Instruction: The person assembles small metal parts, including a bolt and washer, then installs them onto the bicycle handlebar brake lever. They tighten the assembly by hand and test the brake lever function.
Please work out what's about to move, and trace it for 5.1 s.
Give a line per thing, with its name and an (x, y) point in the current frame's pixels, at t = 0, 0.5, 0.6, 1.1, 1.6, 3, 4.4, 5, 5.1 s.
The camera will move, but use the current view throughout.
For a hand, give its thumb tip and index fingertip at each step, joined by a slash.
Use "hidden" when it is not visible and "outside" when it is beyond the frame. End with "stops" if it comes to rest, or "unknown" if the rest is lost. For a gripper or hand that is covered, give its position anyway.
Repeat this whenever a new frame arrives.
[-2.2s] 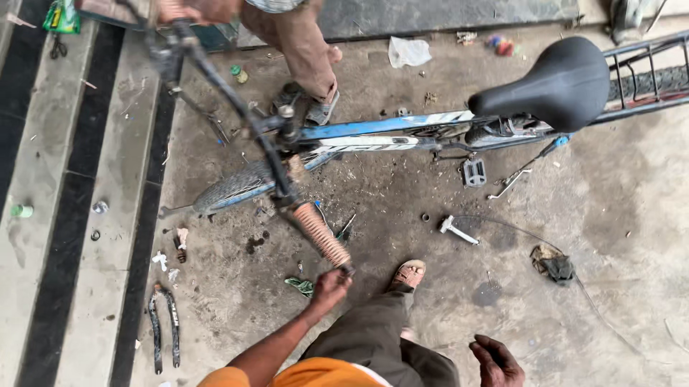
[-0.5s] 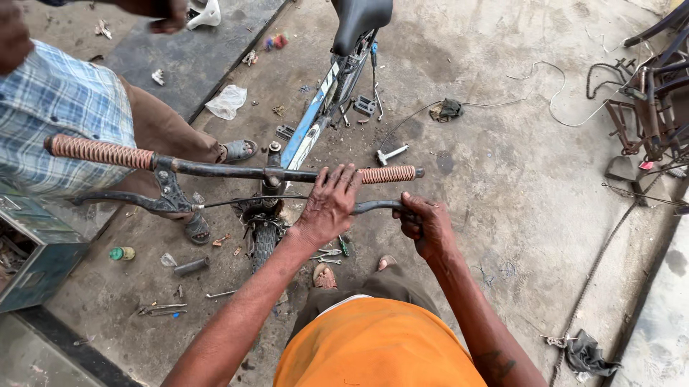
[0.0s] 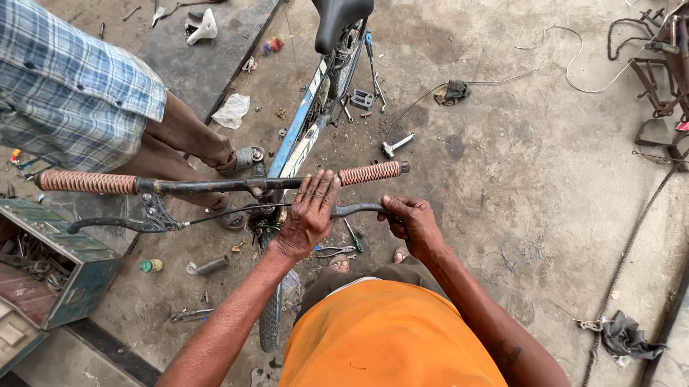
bicycle handlebar with orange ribbed grips: (242, 185) (247, 184) (250, 183) (241, 187) (251, 188) stops
black brake lever: (347, 211) (352, 210) (354, 208) (358, 145) (357, 143) (351, 145) (357, 145) stops
left hand: (335, 209)/(335, 177) (344, 199)/(347, 177) (348, 203)/(348, 174) (355, 163)/(343, 162) (360, 148)/(348, 162) (354, 159)/(354, 167) (359, 159)/(354, 167) (362, 159)/(359, 164) (364, 159)/(360, 165)
right hand: (389, 200)/(385, 212) (396, 202)/(391, 209) (404, 195)/(398, 201) (417, 166)/(406, 167) (374, 189)/(373, 180) (358, 184)/(366, 174) (358, 182)/(365, 183) (374, 191)/(375, 181) (377, 189)/(377, 182)

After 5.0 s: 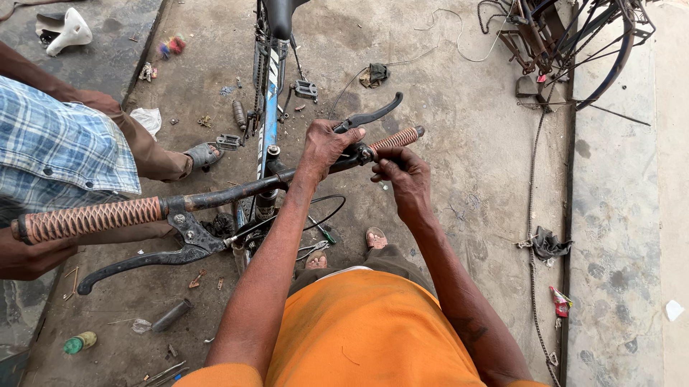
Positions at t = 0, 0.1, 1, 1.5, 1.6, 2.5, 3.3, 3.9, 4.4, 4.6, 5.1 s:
bicycle handlebar with orange ribbed grips: (261, 185) (261, 185) (261, 187) (262, 186) (263, 185) (269, 182) (373, 147) (375, 148) (378, 148) (381, 148) (285, 178)
black brake lever: (358, 119) (359, 119) (359, 121) (357, 121) (359, 120) (351, 124) (345, 125) (348, 125) stops
left hand: (361, 133)/(356, 140) (363, 133)/(357, 141) (364, 132)/(356, 142) (363, 132)/(354, 143) (363, 131)/(355, 142) (353, 135)/(347, 138) (348, 136)/(341, 138) (349, 138)/(340, 141) (353, 136)/(346, 138) (353, 137)/(344, 139) (355, 138)/(350, 141)
right hand: (382, 160)/(379, 152) (384, 158)/(380, 152) (367, 160)/(370, 153) (367, 161)/(369, 155) (367, 161)/(368, 152) (359, 155)/(369, 165) (358, 164)/(362, 159) (365, 164)/(366, 160) (367, 164)/(363, 157) (366, 164)/(366, 158) (369, 166)/(363, 162)

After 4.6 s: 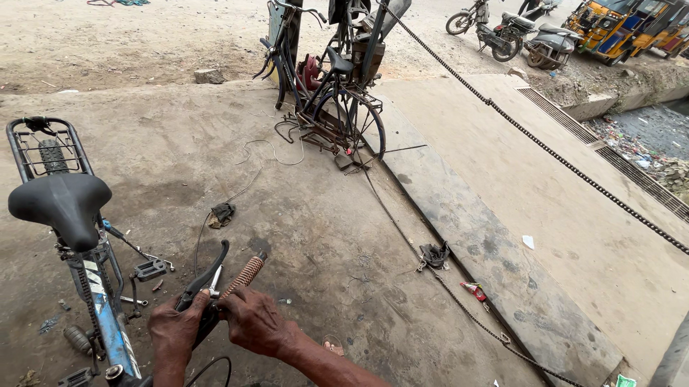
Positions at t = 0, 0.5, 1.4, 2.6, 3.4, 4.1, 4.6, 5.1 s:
bicycle handlebar with orange ribbed grips: (239, 286) (148, 386) outside outside outside outside outside outside
black brake lever: (196, 286) (198, 285) (200, 285) (206, 279) stops
right hand: (225, 314)/(222, 308) (229, 314)/(221, 314) (218, 311)/(234, 321) (238, 337)/(244, 317) (225, 329)/(237, 311) (227, 313)/(241, 308) (228, 308)/(241, 306) (213, 311)/(222, 307)

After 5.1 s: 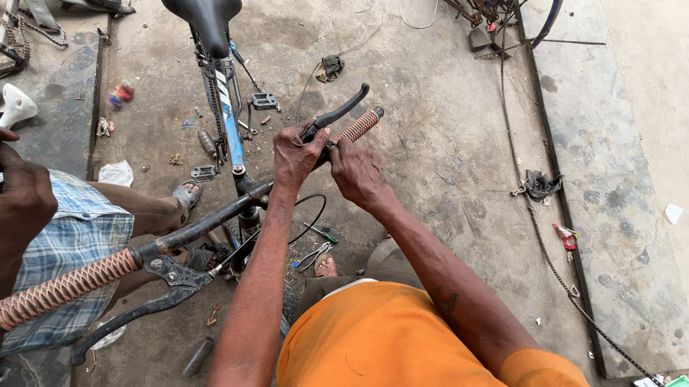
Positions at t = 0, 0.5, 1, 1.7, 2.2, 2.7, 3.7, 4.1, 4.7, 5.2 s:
bicycle handlebar with orange ribbed grips: (239, 205) (258, 204) (285, 205) (255, 207) (256, 196) (278, 171) (279, 210) (252, 221) (236, 213) (231, 202)
black brake lever: (324, 119) (319, 125) (324, 127) (321, 125) (334, 140) (331, 145) (311, 151) (304, 150) (317, 170) (326, 154)
left hand: (327, 128)/(321, 132) (319, 133)/(313, 135) (308, 144)/(301, 150) (323, 132)/(316, 143) (332, 156)/(319, 144) (308, 175)/(304, 152) (309, 152)/(289, 174) (292, 120)/(286, 145) (309, 150)/(275, 139) (299, 136)/(283, 135)
right hand: (324, 152)/(332, 151) (326, 150)/(323, 164) (310, 164)/(322, 161) (323, 150)/(333, 155) (367, 185)/(364, 197) (405, 141)/(403, 149) (331, 133)/(311, 132) (329, 134)/(320, 130) (335, 154)/(322, 156) (336, 123)/(332, 117)

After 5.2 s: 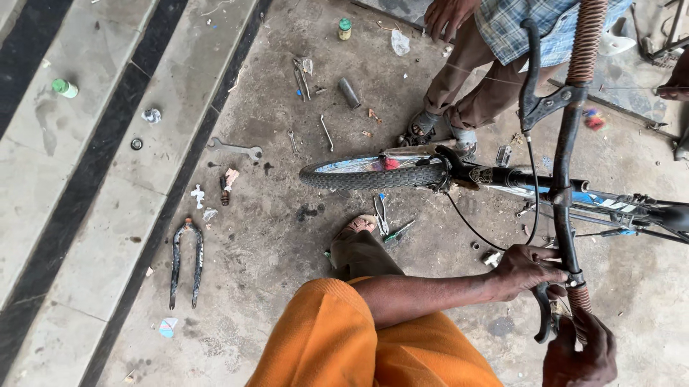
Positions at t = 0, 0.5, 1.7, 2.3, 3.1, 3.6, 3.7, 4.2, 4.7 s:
bicycle handlebar with orange ribbed grips: (561, 188) (562, 189) (590, 325) stops
small silver open-end wrench: (378, 215) (378, 215) (378, 215) (378, 215) (378, 215) (382, 232) (382, 234) (383, 277) (385, 382)
left hand: (564, 277)/(563, 260) (542, 276)/(540, 254) (283, 271)/(280, 264) (282, 306)/(282, 300) (312, 355)/(310, 344) outside/(319, 383) outside/(316, 373) (320, 333)/(318, 323) (350, 250)/(353, 235)
right hand: (564, 323)/(577, 321) (571, 345)/(582, 343) (464, 379)/(468, 369) (392, 359)/(391, 350) (388, 253)/(390, 242) (391, 246)/(396, 242) (390, 247)/(395, 246) (346, 319)/(347, 320) (409, 359)/(417, 345)

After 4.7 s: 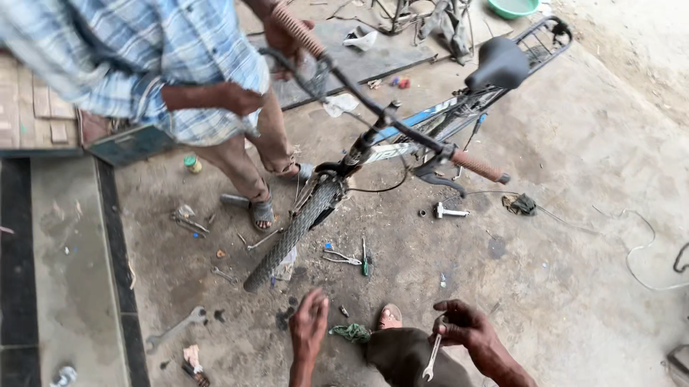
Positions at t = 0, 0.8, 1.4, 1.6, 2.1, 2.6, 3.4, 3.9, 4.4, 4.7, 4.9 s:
bicycle handlebar with orange ribbed grips: (382, 115) (357, 134) (360, 149) (367, 144) (360, 139) (350, 122) (353, 123) (354, 124) (345, 120) (343, 120) (347, 125)
black brake lever: (433, 177) (444, 181) (438, 204) (449, 206) (416, 200) (412, 187) (418, 188) (417, 189) (406, 190) stops
small silver open-end wrench: (433, 357) (443, 210) (459, 197) (460, 196) (405, 271) (388, 213) (375, 197) hidden hidden hidden hidden
left hand: (325, 298)/(318, 287) (428, 167)/(432, 152) (450, 182)/(449, 179) (416, 221)/(452, 182) (397, 201)/(428, 168) (387, 184)/(419, 156) (396, 191)/(420, 157) (398, 193)/(419, 158) (383, 187)/(413, 157) (381, 189)/(409, 158) (386, 192)/(412, 160)
right hand: (439, 326)/(436, 311) (418, 212)/(417, 207) (438, 210)/(436, 217) (443, 208)/(437, 216) (393, 272)/(395, 266) (369, 224)/(379, 213) (371, 201)/(376, 191) (375, 196)/(378, 185) (441, 180)/(440, 171) (369, 155)/(362, 147) (345, 177)/(339, 178)

